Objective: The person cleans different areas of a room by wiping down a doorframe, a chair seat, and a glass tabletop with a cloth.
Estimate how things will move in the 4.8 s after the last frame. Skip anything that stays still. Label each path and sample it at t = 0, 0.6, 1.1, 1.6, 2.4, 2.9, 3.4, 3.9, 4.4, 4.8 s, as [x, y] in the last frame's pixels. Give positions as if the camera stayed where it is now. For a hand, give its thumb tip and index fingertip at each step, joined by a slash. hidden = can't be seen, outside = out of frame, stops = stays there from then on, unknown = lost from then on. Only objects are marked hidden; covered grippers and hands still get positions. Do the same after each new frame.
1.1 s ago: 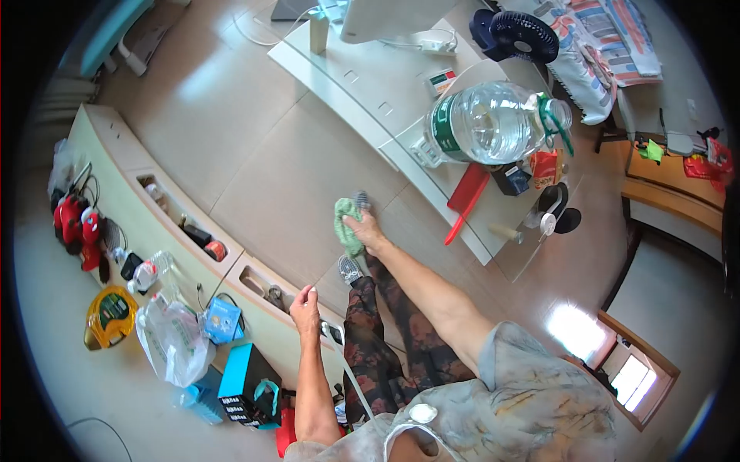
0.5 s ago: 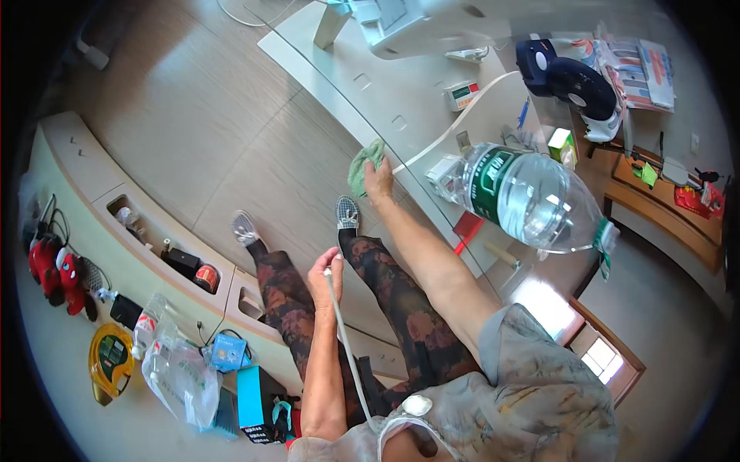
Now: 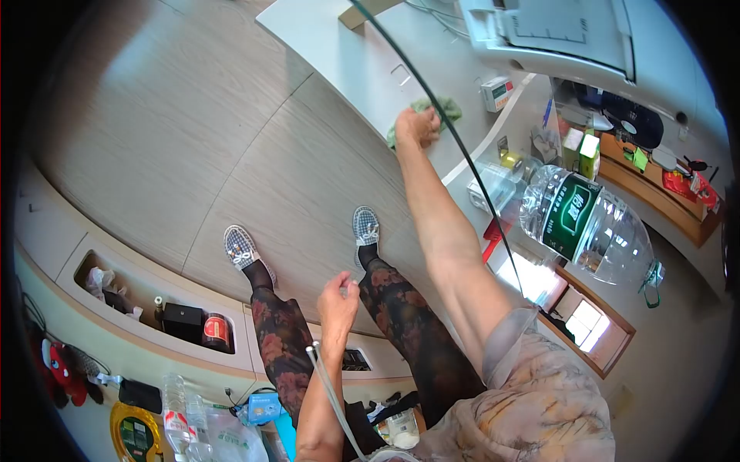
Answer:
green cloth: [428, 118] [322, 12] [331, 36] [332, 32] [394, 66] [401, 135] [326, 58] [334, 64] [461, 105] [416, 36]
left hand: [354, 283]/[349, 274] [339, 261]/[335, 249] [342, 260]/[338, 248] [354, 262]/[349, 252] [354, 258]/[350, 247] [349, 254]/[345, 243] [331, 250]/[327, 237] [334, 251]/[331, 240] [343, 243]/[340, 230] [339, 239]/[336, 226]
right hand: [412, 111]/[431, 110] [310, 50]/[323, 19] [320, 63]/[331, 33] [315, 56]/[328, 30] [373, 86]/[387, 66] [388, 165]/[402, 135] [325, 84]/[322, 53] [344, 81]/[348, 57] [461, 95]/[466, 109] [395, 34]/[418, 24]

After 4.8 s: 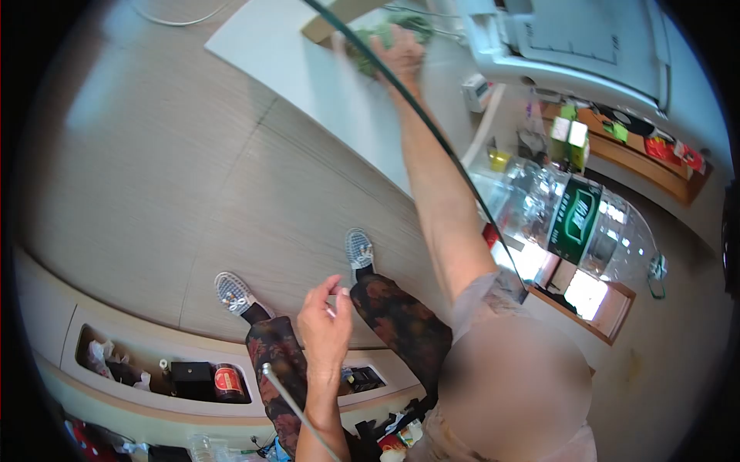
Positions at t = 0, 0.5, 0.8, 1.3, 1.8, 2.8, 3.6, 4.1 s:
green cloth: [391, 40] [382, 214] [372, 333] outside outside [681, 272] hidden hidden
left hand: [342, 293]/[336, 278] [336, 311]/[329, 301] [309, 370]/[307, 357] outside outside unknown
right hand: [367, 42]/[391, 26] [379, 235]/[379, 214] [387, 322]/[362, 314] outside outside [721, 202]/[652, 213] unknown

